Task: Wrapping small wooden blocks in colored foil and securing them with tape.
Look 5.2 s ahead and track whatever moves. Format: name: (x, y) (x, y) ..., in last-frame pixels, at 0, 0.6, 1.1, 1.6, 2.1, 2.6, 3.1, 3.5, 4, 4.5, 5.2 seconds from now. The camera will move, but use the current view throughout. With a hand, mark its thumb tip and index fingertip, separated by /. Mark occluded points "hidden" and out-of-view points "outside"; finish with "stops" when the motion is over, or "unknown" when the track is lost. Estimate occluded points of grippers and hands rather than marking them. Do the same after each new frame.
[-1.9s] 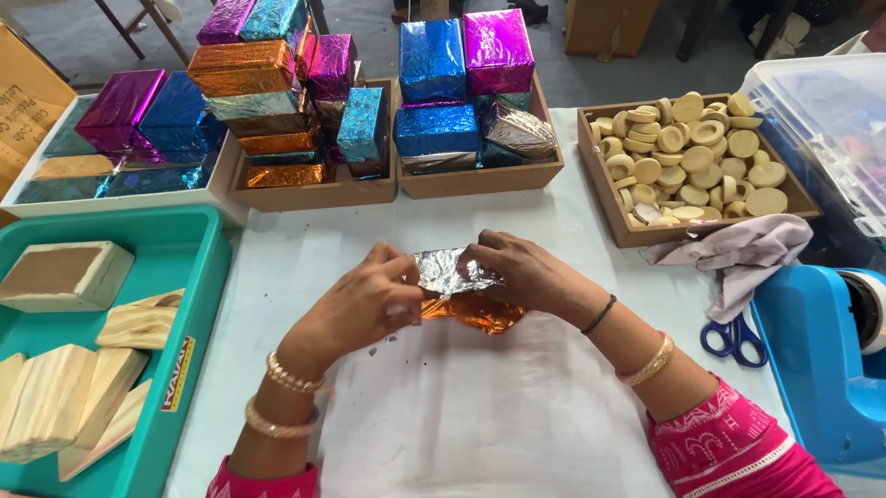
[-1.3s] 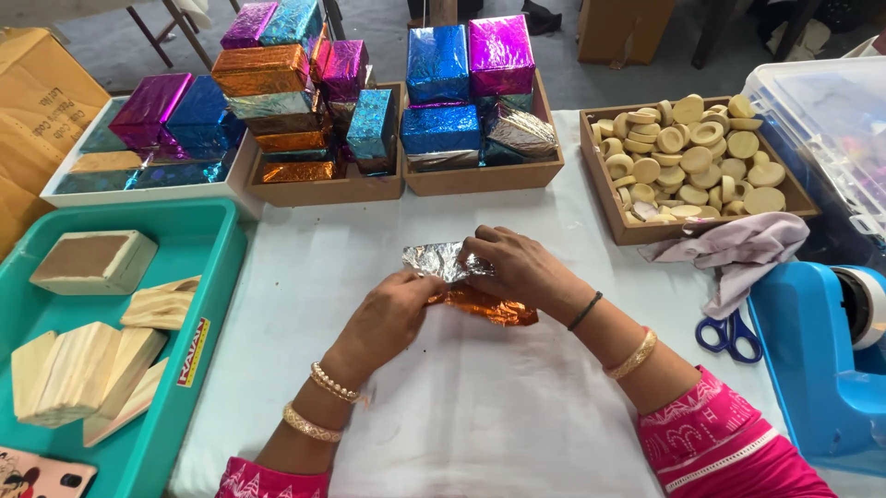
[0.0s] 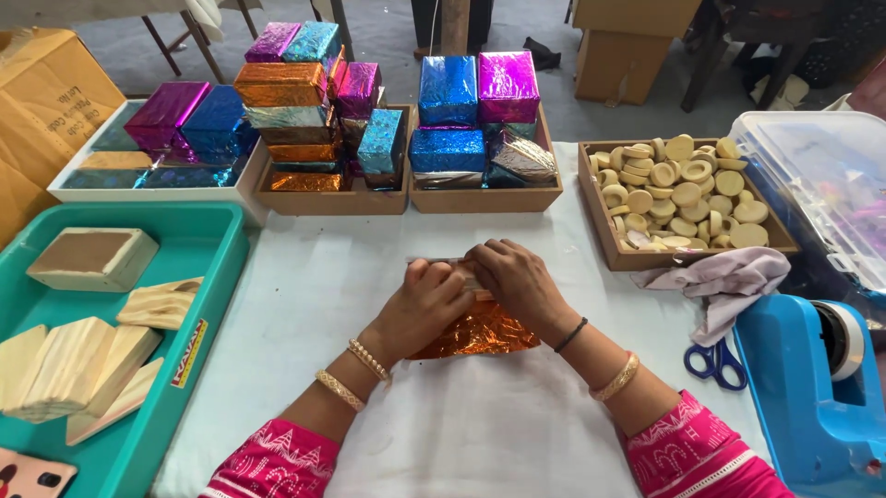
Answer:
orange and silver foil sheet: (473, 317) (471, 308) (474, 305) (473, 311) (469, 313) (461, 310) (465, 313) (477, 308) (474, 311) (468, 309) (464, 301)
left hand: (458, 307)/(466, 294) (460, 300)/(474, 268) (463, 307)/(477, 275) (454, 316)/(464, 264) (448, 293)/(448, 250) (426, 283)/(424, 279) (459, 311)/(449, 291) (457, 311)/(451, 291) (447, 314)/(447, 285) (412, 277)/(420, 266) (422, 268)/(419, 263)
right hand: (473, 267)/(473, 260) (473, 256)/(471, 242) (479, 248)/(475, 236) (483, 261)/(478, 254) (479, 275)/(472, 267) (476, 301)/(477, 296) (478, 304)/(476, 303) (520, 273)/(527, 268) (480, 307)/(462, 270) (478, 307)/(462, 269) (483, 298)/(471, 262)

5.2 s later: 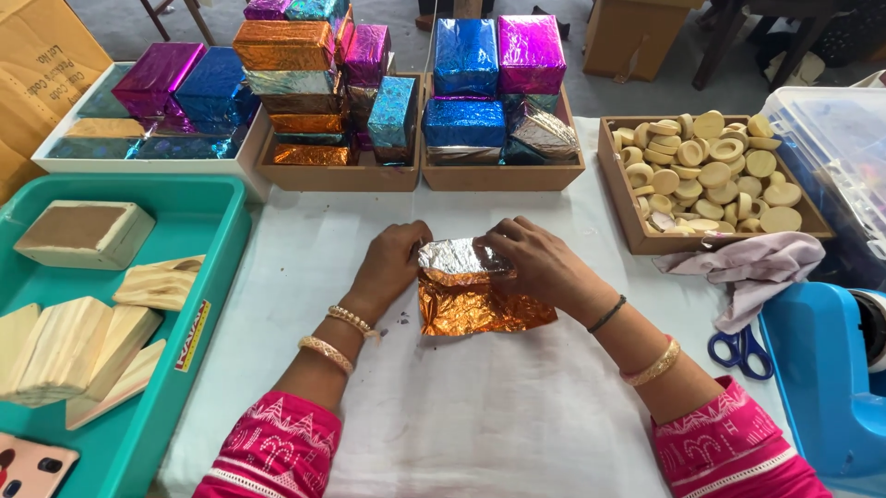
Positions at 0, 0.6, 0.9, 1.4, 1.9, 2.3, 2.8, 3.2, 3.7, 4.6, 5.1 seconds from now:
orange and silver foil sheet: (473, 285) (481, 284) (484, 280) (489, 276) (482, 265) (483, 257) (480, 257) (474, 252) (469, 250) stops
left hand: (429, 249)/(426, 244) (465, 277)/(468, 256) (468, 273)/(468, 260) (468, 273)/(468, 263) (470, 271)/(471, 263) (469, 272)/(472, 262) (461, 274)/(474, 259) (456, 296)/(471, 253) (447, 251)/(439, 244) (411, 252)/(408, 230) (402, 242)/(406, 225)
right hand: (494, 282)/(482, 244) (500, 277)/(483, 244) (499, 273)/(487, 239) (528, 260)/(525, 237) (476, 331)/(484, 297) (497, 287)/(502, 279) (495, 253)/(505, 250) (492, 247)/(507, 247) (490, 247)/(506, 245) (492, 245)/(501, 240) (489, 246)/(499, 240)

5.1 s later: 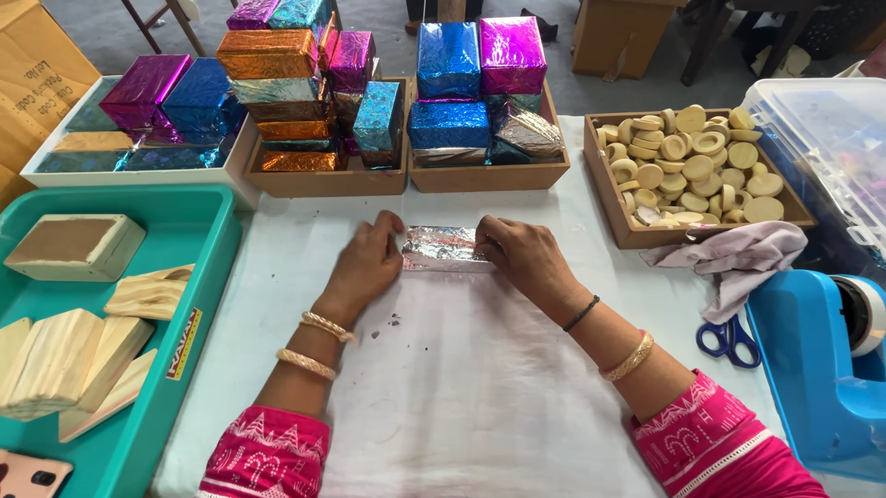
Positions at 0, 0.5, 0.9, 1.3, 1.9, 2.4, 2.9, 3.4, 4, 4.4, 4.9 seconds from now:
orange and silver foil sheet: (453, 249) (456, 244) (471, 249) (474, 250) (478, 251) (482, 254) (475, 256) (472, 251) stops
left hand: (393, 245)/(396, 227) (457, 274)/(467, 263) (463, 278)/(474, 247) (461, 283)/(473, 245) (462, 286)/(476, 246) (457, 287)/(471, 257) (462, 292)/(471, 253) (459, 289)/(470, 253) stops
right hand: (477, 245)/(487, 238) (474, 245)/(483, 237) (492, 251)/(498, 225) (511, 250)/(519, 230) (539, 207)/(543, 201) (500, 243)/(500, 240) (511, 246)/(509, 237) (630, 268)/(629, 257) outside outside outside

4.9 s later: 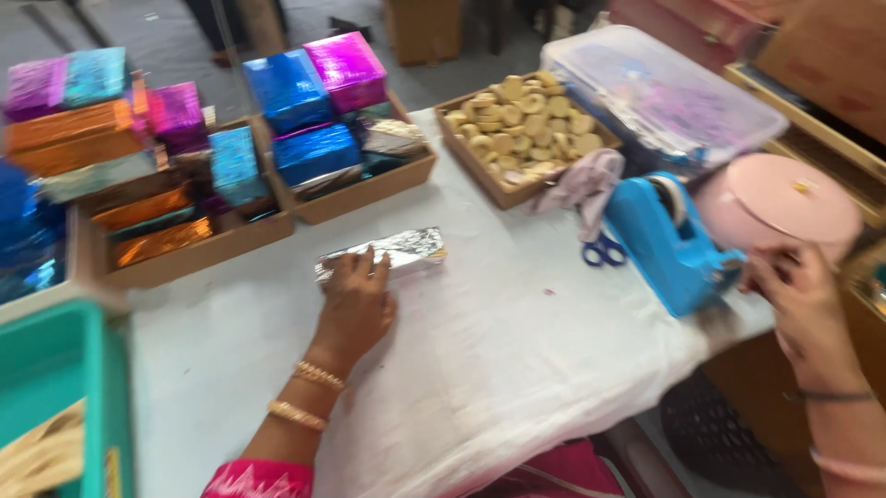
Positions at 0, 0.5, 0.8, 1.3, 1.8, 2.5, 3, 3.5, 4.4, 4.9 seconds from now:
orange and silver foil sheet: (388, 253) (390, 256) (390, 256) (384, 258) (388, 256) (395, 258) (391, 252) (360, 221) (363, 253) (369, 254)
piece of clear tape: (738, 263) (738, 290) (611, 267) (392, 250) (392, 246) hidden hidden hidden hidden hidden
left hand: (386, 294)/(384, 255) (386, 297)/(387, 253) (387, 299)/(387, 255) (388, 299)/(390, 257) (388, 301)/(387, 252) (392, 296)/(388, 251) (400, 283)/(377, 230) (372, 255)/(319, 217) (361, 241)/(347, 229) (364, 238)/(353, 232)
right hand: (754, 263)/(764, 258) (752, 296)/(751, 299) (625, 264)/(630, 257) (394, 247)/(401, 239) (393, 246)/(395, 239) (431, 194)/(437, 186) (408, 199)/(414, 207) (386, 251)/(369, 230) (375, 256)/(370, 226) (367, 234)/(364, 211)

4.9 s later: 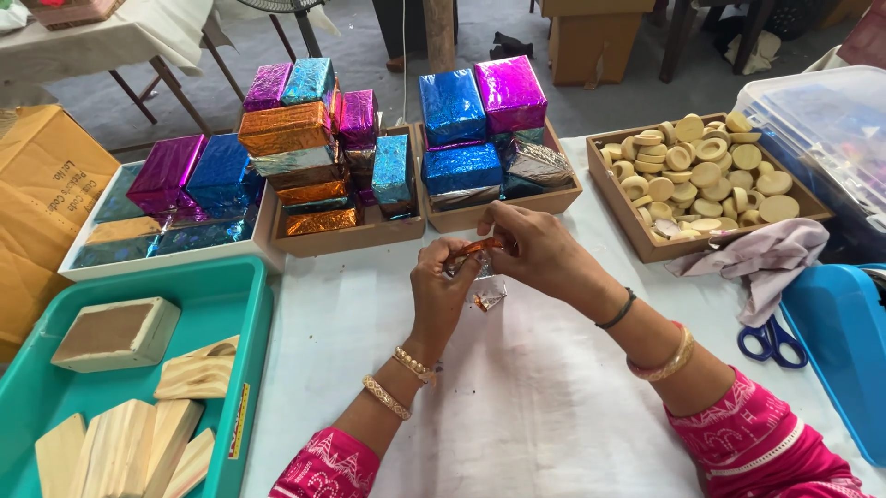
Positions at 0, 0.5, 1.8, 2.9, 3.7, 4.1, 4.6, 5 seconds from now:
orange and silver foil sheet: (482, 274) (484, 278) (485, 274) (492, 266) (497, 262) (498, 269) stops
left hand: (480, 256)/(471, 249) (480, 258)/(476, 252) (466, 258)/(459, 260) (481, 273)/(481, 256) (486, 286)/(494, 255) (485, 285)/(493, 255) (486, 284)/(491, 255) (482, 271)/(479, 241)
right hand: (485, 255)/(487, 232) (491, 263)/(491, 229) (487, 261)/(483, 241) (487, 249)/(485, 227) (496, 231)/(491, 219) (489, 244)/(487, 217) (491, 251)/(487, 229) (496, 259)/(486, 231)

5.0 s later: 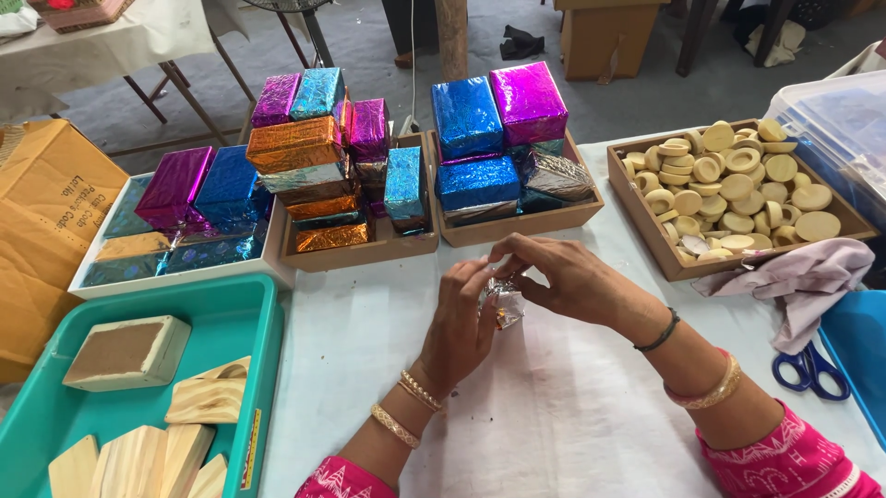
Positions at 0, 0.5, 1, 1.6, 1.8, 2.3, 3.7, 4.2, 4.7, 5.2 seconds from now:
piece of clear tape: hidden hidden hidden hidden hidden hidden outside outside (555, 272) (496, 258)
left hand: (494, 297)/(491, 267) (491, 295)/(499, 265) (492, 298)/(501, 272) (489, 298)/(502, 280) (489, 297)/(500, 278) (482, 291)/(498, 272) (472, 296)/(491, 274) (482, 294)/(496, 273) (487, 297)/(497, 274) (490, 300)/(498, 274)
right hand: (509, 284)/(499, 255) (524, 265)/(525, 244) (518, 280)/(520, 262) (599, 241)/(598, 214) (756, 287)/(768, 257) outside outside outside (559, 274)/(571, 271) (496, 257)/(508, 253)

